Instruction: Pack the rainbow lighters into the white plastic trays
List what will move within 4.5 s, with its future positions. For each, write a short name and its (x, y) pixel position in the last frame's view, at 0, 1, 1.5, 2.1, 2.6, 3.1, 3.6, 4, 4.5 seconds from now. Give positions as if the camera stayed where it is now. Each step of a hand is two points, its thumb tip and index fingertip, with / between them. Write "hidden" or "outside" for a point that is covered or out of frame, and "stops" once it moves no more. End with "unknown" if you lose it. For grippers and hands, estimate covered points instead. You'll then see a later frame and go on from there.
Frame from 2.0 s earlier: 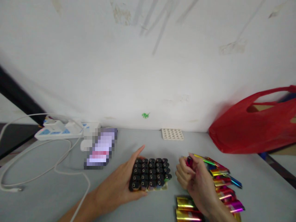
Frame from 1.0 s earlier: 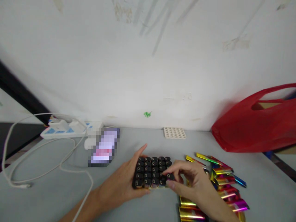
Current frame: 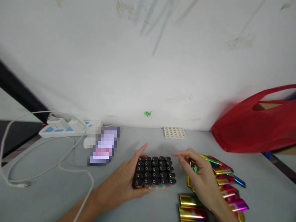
tray full of rainbow lighters: (154, 173) (151, 158) (153, 136) (156, 126) (158, 122) (159, 127) stops
white plastic tray: (175, 133) (175, 133) (180, 141) (188, 133) (168, 139) (153, 161) (165, 176) (161, 174) (153, 168)
pile of rainbow lighters: (222, 186) (222, 186) (222, 186) (222, 186) (222, 186) (222, 186) (222, 186) (209, 187) (208, 184)
pink rainbow lighter: (173, 182) (167, 164) (165, 138) (166, 130) (167, 130) stops
left hand: (147, 191)/(147, 145) (148, 169)/(136, 134) (152, 145)/(138, 122) (154, 133)/(142, 123) (153, 133)/(145, 126) (141, 136)/(138, 130) (158, 163)/(161, 161) (154, 167)/(165, 157) outside/(197, 163)
right hand: (177, 161)/(173, 160) (181, 147)/(179, 141) (186, 145)/(185, 145) (191, 143)/(190, 145) (174, 150)/(175, 153) (163, 170)/(165, 171) (175, 158)/(175, 160) (206, 188)/(210, 161) (195, 169)/(190, 151)

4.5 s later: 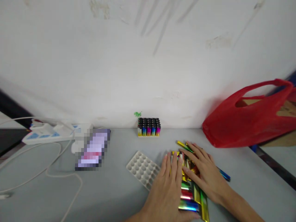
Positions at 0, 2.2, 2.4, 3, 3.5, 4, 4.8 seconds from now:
white plastic tray: (143, 169) (149, 180) (147, 180) (145, 182) (147, 183) stops
pile of rainbow lighters: (193, 182) (188, 161) stops
gold rainbow lighter: hidden (168, 147) (171, 148) (173, 151) (169, 153) (171, 152) (163, 153)
left hand: (202, 219)/(185, 161) (139, 171)/(149, 160) (135, 170)/(146, 153) (141, 167)/(147, 155) (143, 167)/(149, 162) stops
right hand: (184, 167)/(180, 150) (161, 149)/(160, 152) (172, 138)/(170, 158) (172, 143)/(175, 165) (165, 147)/(172, 165) (169, 142)/(173, 162) (163, 146)/(156, 150)

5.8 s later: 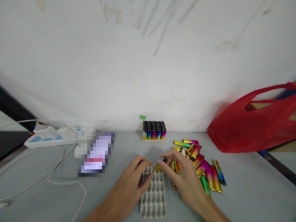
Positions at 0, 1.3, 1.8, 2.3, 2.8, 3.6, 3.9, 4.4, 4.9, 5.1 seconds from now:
white plastic tray: (154, 192) (155, 196) (155, 194) (155, 193) (156, 193) (156, 194) (156, 194) (156, 194) (160, 197) (161, 197)
gold rainbow lighter: (161, 164) (148, 168) stops
silver-gold rainbow lighter: hidden hidden (182, 151) (180, 149) (171, 157) (174, 159) (174, 159) (164, 166) (155, 168) (154, 169)
left hand: (149, 175)/(155, 168) (151, 178)/(155, 166) (150, 176)/(153, 165) (150, 175)/(152, 164) (150, 176)/(153, 165) (150, 176)/(153, 164) (150, 176)/(154, 165) (153, 174)/(152, 174) (156, 178)/(153, 178) (157, 177)/(152, 180)
right hand: (160, 160)/(162, 161) (168, 158)/(166, 151) (183, 150)/(186, 152) (180, 150)/(177, 144) (173, 147)/(166, 166) (174, 152)/(177, 171) (173, 154)/(177, 171) (164, 157)/(158, 168) (157, 167)/(153, 167) (156, 168)/(151, 167)

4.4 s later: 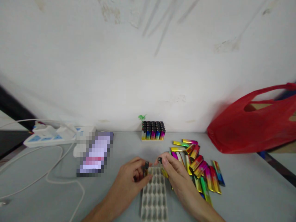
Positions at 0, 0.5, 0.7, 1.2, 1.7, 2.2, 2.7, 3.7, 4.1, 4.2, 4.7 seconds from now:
silver-gold rainbow lighter: (162, 166) (153, 168) (152, 169) (148, 169) stops
green rainbow lighter: hidden hidden hidden hidden (167, 160) (170, 156) (172, 159) (170, 163) (168, 161) (164, 165) (155, 166)
right hand: (162, 158)/(157, 169) (156, 167)/(151, 167) (155, 168)/(150, 167) (162, 160)/(161, 158) (167, 161)/(168, 160) (169, 157)/(167, 158) (172, 149)/(171, 170) (170, 156)/(174, 175) (168, 152)/(166, 168) (168, 153)/(161, 165) (155, 165)/(151, 167)

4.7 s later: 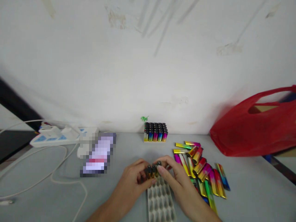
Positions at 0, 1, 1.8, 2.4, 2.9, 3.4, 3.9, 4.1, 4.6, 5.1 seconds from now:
white plastic tray: (160, 199) (158, 198) (155, 198) (155, 197) stops
magenta rainbow lighter: (178, 160) (178, 161) (179, 213) (179, 220) (176, 219) (173, 218) (171, 175) (175, 176) (173, 165) (168, 161)
right hand: (157, 167)/(154, 169) (178, 159)/(179, 160) (161, 162)/(163, 169) outside outside outside/(173, 221) (167, 161)/(169, 178) (166, 166)/(170, 176) (170, 152)/(168, 169) (168, 151)/(173, 173)

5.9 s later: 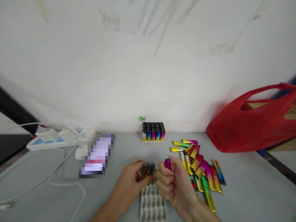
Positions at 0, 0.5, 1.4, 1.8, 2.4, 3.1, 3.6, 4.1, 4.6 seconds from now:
white plastic tray: (152, 196) (153, 198) (154, 201) stops
magenta rainbow lighter: (168, 165) (166, 165) (159, 167) (159, 169) (157, 173) stops
gold rainbow lighter: (178, 149) (178, 149) (178, 149) (178, 149) (178, 149) (164, 160) (166, 167) (169, 164) (168, 162)
left hand: (154, 176)/(151, 177) (153, 177)/(152, 176) (155, 182)/(154, 179) (155, 181)/(154, 178) (159, 179)/(158, 177) stops
right hand: (170, 156)/(172, 176) (166, 154)/(163, 172) (161, 161)/(156, 159) (160, 165)/(155, 163) (165, 166)/(158, 166) (171, 164)/(161, 157) (171, 167)/(162, 166) (173, 168)/(164, 161) (171, 165)/(163, 160)

